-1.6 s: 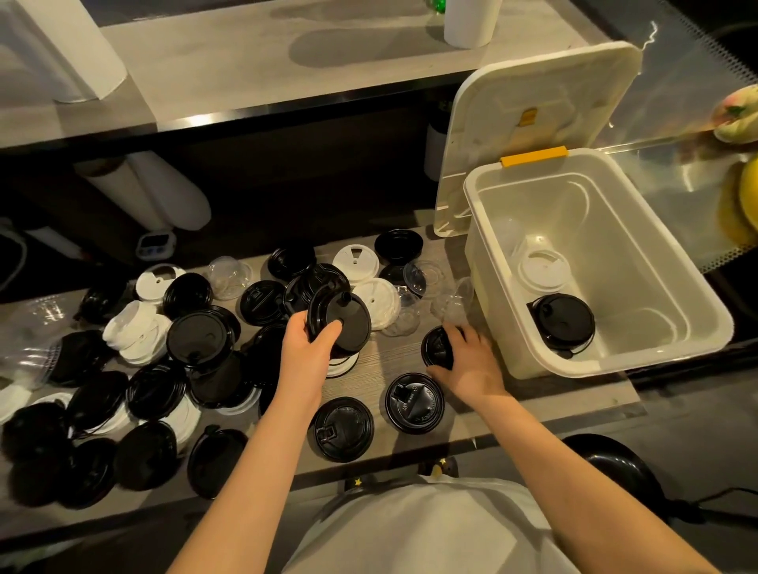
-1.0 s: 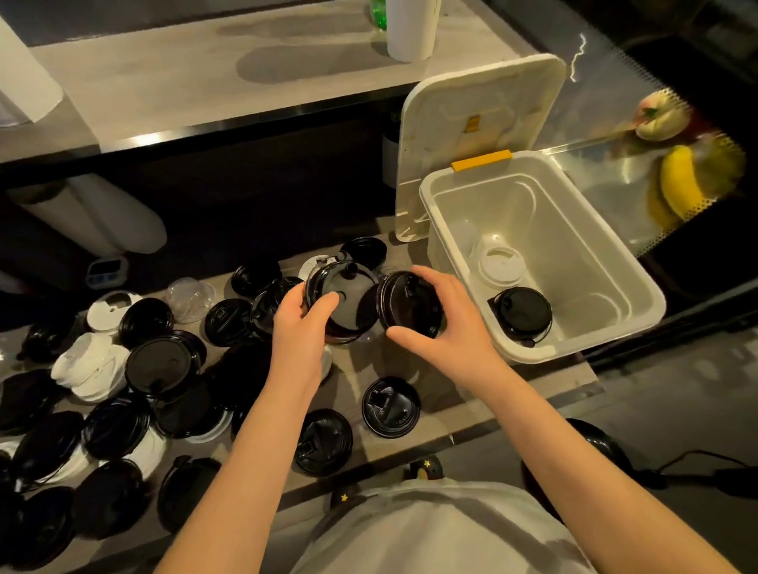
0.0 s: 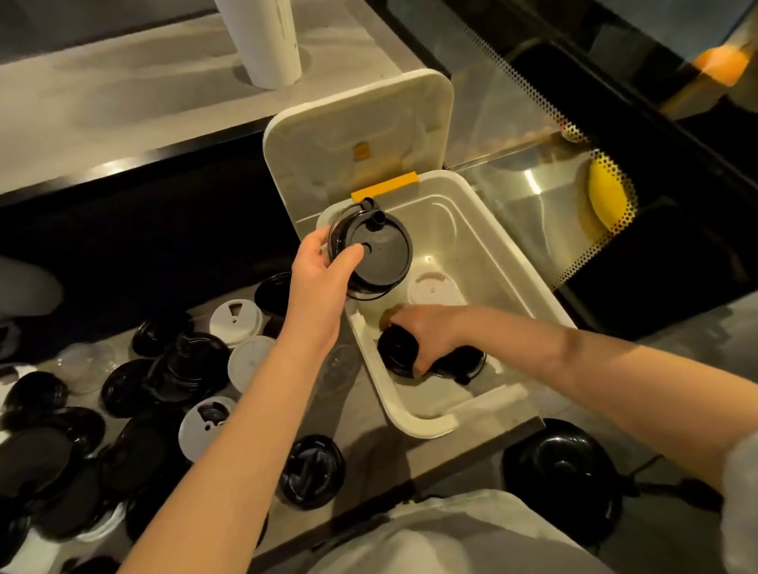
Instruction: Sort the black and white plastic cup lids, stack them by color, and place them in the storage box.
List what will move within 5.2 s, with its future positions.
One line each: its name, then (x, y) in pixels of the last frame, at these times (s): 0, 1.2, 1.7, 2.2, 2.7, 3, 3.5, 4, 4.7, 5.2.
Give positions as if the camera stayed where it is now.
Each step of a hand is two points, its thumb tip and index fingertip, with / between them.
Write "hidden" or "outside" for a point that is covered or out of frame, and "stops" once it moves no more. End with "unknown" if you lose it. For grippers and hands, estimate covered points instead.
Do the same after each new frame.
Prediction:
stack of large black lids with stopper: (372, 251) (355, 259) (366, 257) (439, 291) (464, 353) (462, 357) stops
stack of small black lids: (403, 349) (399, 334) (402, 337) (402, 337) (402, 337) (402, 337) (402, 337) (402, 337) hidden hidden
black flip-tab lid: (311, 471) (311, 471) (311, 471) (311, 471) (311, 471) (311, 471) (311, 471) (311, 471) (309, 471) (286, 452)
black flip-tab lid: (244, 521) (244, 521) (244, 521) (244, 521) (244, 521) (244, 521) (244, 521) (244, 521) (245, 512) (243, 491)
left hand: (359, 247)/(345, 226) (346, 255)/(332, 233) (354, 251)/(337, 230) (416, 292)/(404, 260) (390, 321)/(385, 277) (389, 320)/(386, 280) (373, 313)/(361, 266) (227, 408)/(214, 363) (240, 555)/(211, 487) (239, 532)/(203, 472)
right hand: (415, 375)/(383, 326) (409, 350)/(385, 321) (428, 238)/(424, 220) (447, 283)/(437, 253) (460, 341)/(439, 325) (458, 342)/(441, 327) (422, 314)/(415, 280) (269, 395)/(260, 358) (293, 503)/(304, 439) (287, 450)/(291, 422)

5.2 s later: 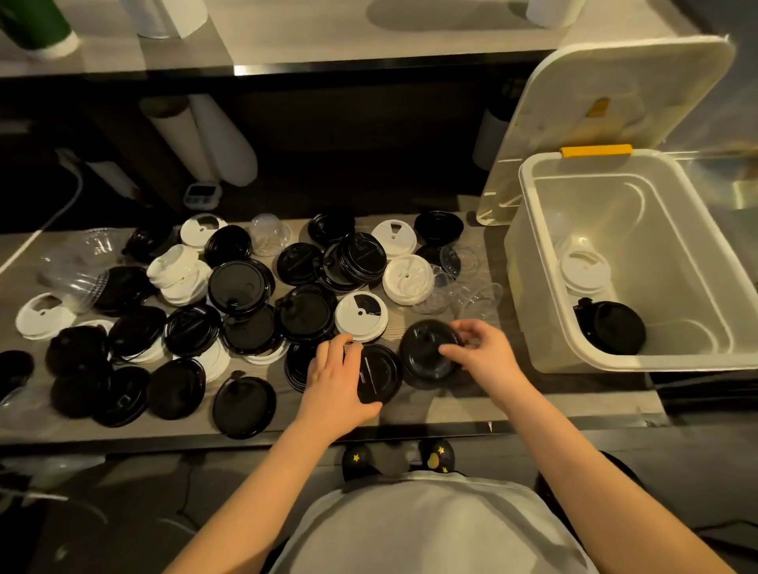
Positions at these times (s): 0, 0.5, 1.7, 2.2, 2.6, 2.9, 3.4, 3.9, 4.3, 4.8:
black flip-tab lid: (430, 352) (381, 347) (201, 376) (237, 376) hidden hidden hidden hidden hidden hidden
black flip-tab lid: (373, 374) (376, 356) hidden hidden hidden hidden hidden hidden hidden hidden
black flip-tab lid: (307, 362) (307, 362) (326, 358) (340, 366) (301, 362) (291, 363) (254, 348) (273, 347) hidden hidden
black flip-tab lid: hidden hidden hidden (277, 383) (277, 383) (277, 383) (302, 373) (325, 366) (302, 348) (285, 364)
left hand: (383, 396)/(362, 341) (389, 384)/(356, 315) (192, 381)/(182, 366) (232, 376)/(224, 365) (243, 359)/(275, 350) (252, 367)/(263, 352) (221, 361)/(213, 341) (245, 354)/(235, 333) (281, 351)/(286, 342) (272, 357)/(278, 348)
right hand: (439, 348)/(446, 328) (389, 341)/(389, 324) (288, 384)/(330, 334) (293, 393)/(325, 339) (244, 414)/(271, 335) (257, 421)/(264, 335) (286, 401)/(307, 344) (314, 392)/(327, 341) (286, 373)/(302, 315) (276, 404)/(282, 332)

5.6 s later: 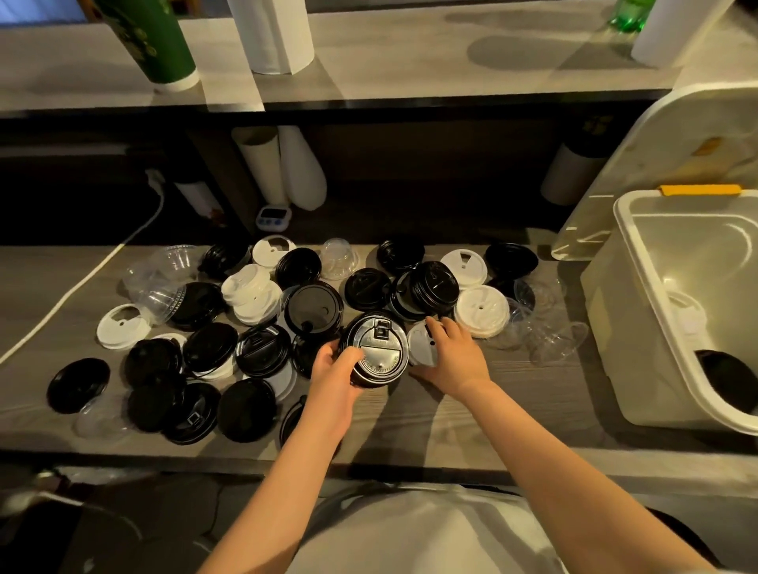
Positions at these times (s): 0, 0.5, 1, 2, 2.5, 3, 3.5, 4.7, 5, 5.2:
black flip-tab lid: (375, 348) (407, 326) (621, 262) (703, 232) (712, 240) (718, 250) outside (656, 332) (664, 333) (664, 333)
stack of white sip lids: (430, 343) (484, 321) (745, 277) (692, 303) (698, 308) (710, 308) (710, 308) (710, 308) (702, 304) (687, 309)
left hand: (363, 353)/(360, 336) (395, 329)/(386, 312) (579, 264)/(581, 250) (650, 236)/(652, 222) (654, 241)/(654, 227) (659, 247)/(662, 238) (723, 261)/(694, 236) (686, 306)/(665, 247) stops
right hand: (408, 368)/(429, 313) (457, 343)/(484, 291) (689, 294)/(733, 247) (670, 334)/(665, 291) (667, 337)/(667, 293) (684, 282)/(686, 253) (755, 259)/(744, 229) (635, 327)/(644, 312) (674, 295)/(669, 287) (676, 322)/(662, 278)

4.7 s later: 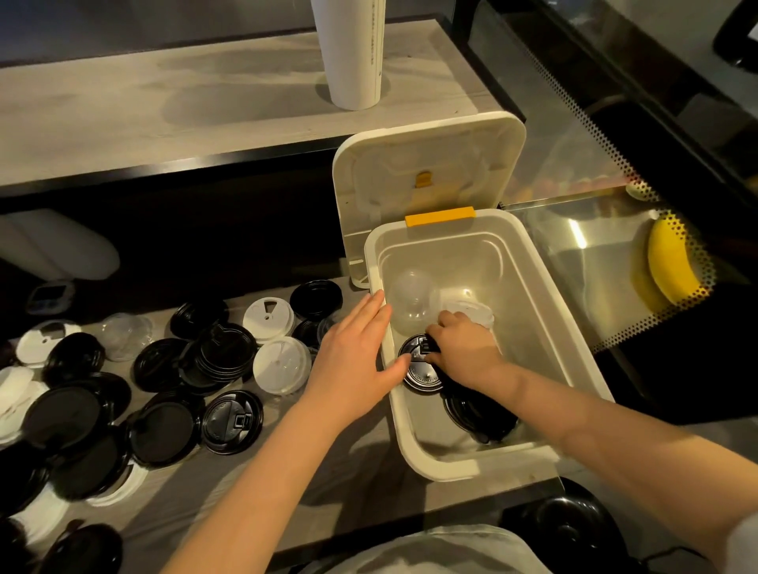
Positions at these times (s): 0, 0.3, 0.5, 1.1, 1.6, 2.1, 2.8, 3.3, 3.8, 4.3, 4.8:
clear plastic lid: hidden hidden hidden hidden hidden (301, 385) (233, 332) (222, 355) (205, 352) (201, 339) (181, 348)
clear plastic lid: hidden hidden hidden hidden hidden (342, 379) (300, 348) (234, 354) hidden hidden hidden
clear plastic lid: hidden hidden hidden hidden hidden (329, 340) hidden hidden (329, 333) (339, 324) (222, 306)
left hand: (410, 349)/(391, 289) (411, 349)/(392, 289) (412, 349)/(392, 290) (410, 345)/(391, 290) (296, 334)/(289, 295) (295, 405)/(306, 338) (252, 338)/(230, 309) (226, 347)/(235, 327) (215, 341)/(208, 325) (219, 339)/(193, 315) (213, 365)/(185, 318)
right hand: (421, 354)/(433, 334) (447, 317)/(448, 307) (462, 339)/(451, 294) (455, 345)/(448, 298) (360, 301)/(356, 276) (326, 395)/(347, 352) (279, 373)/(303, 319) (225, 399)/(236, 317) (310, 339)/(326, 302) (320, 337)/(350, 301) (188, 337)/(217, 281)

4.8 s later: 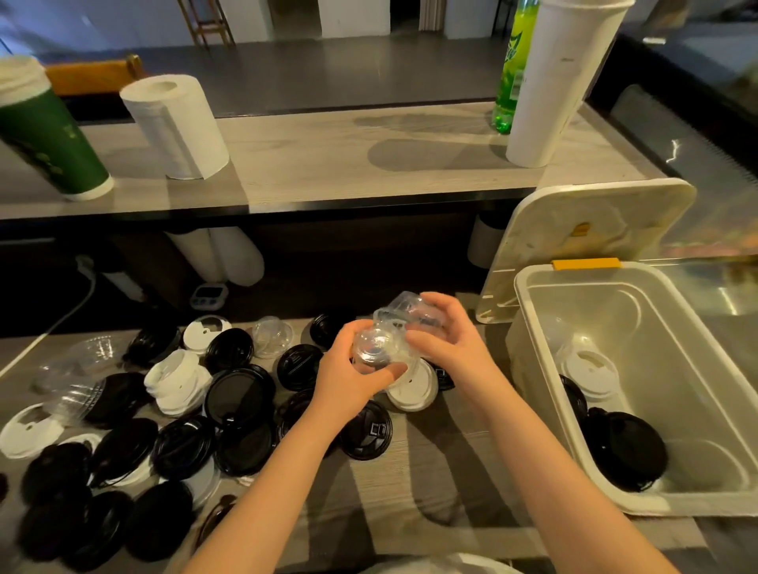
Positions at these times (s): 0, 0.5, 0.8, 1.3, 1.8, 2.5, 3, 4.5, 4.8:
clear plastic lid: (378, 348) (373, 368) (355, 376) (355, 385) (344, 365) (374, 350) (522, 315) (592, 297) (565, 325)
clear plastic lid: (415, 317) (379, 357) hidden hidden hidden hidden hidden hidden hidden
white plastic lid: (412, 385) (412, 385) (412, 385) (412, 385) (404, 382) (439, 360) (627, 340) (598, 370) (598, 370)
left hand: (406, 366)/(380, 324) (362, 350)/(349, 329) (345, 367)/(332, 333) (353, 378)/(350, 363) (341, 362)/(329, 344) (359, 342)/(351, 327) (520, 307)/(508, 299) (599, 295)/(562, 278) (562, 334)/(530, 285)
right hand: (404, 338)/(417, 295) (369, 393)/(368, 319) (361, 388)/(363, 335) (401, 379)/(401, 363) (392, 404)/(411, 357) (444, 357)/(460, 331) (637, 334)/(655, 310) (610, 293)/(605, 275) (579, 303)/(579, 309)

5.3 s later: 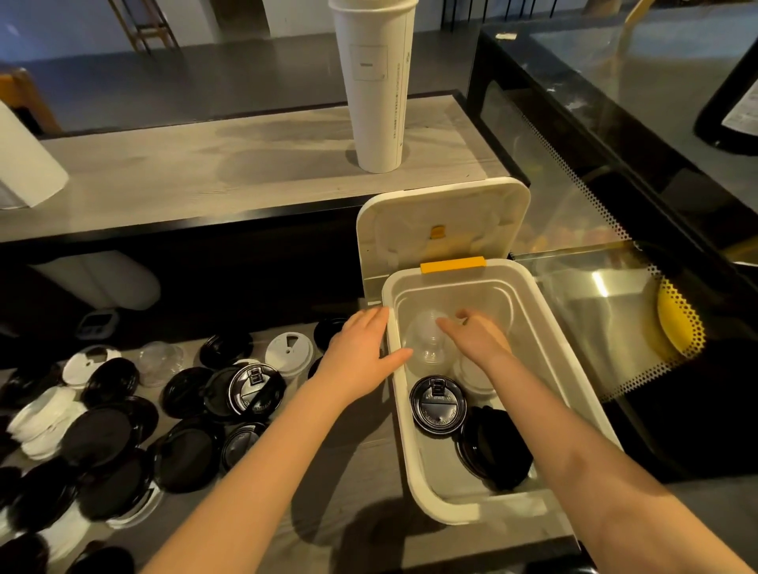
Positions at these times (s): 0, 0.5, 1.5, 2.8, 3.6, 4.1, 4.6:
black flip-tab lid: (243, 446) (243, 446) (243, 446) (243, 431) (193, 440) (209, 445) hidden
black plastic lid: (330, 375) (330, 375) (330, 375) (292, 385) (216, 430) (210, 439) (173, 408)
left hand: (413, 347)/(394, 305) (291, 369)/(282, 327) (210, 401)/(209, 359) (249, 458)/(242, 392) (173, 416)/(200, 398) (202, 440)/(202, 405) (164, 409)/(155, 387)
right hand: (439, 317)/(455, 316) (342, 343)/(350, 321) (238, 407)/(256, 348) (271, 408)/(298, 353) (178, 457)/(220, 385) (193, 490)/(207, 390) (234, 420)/(264, 353)

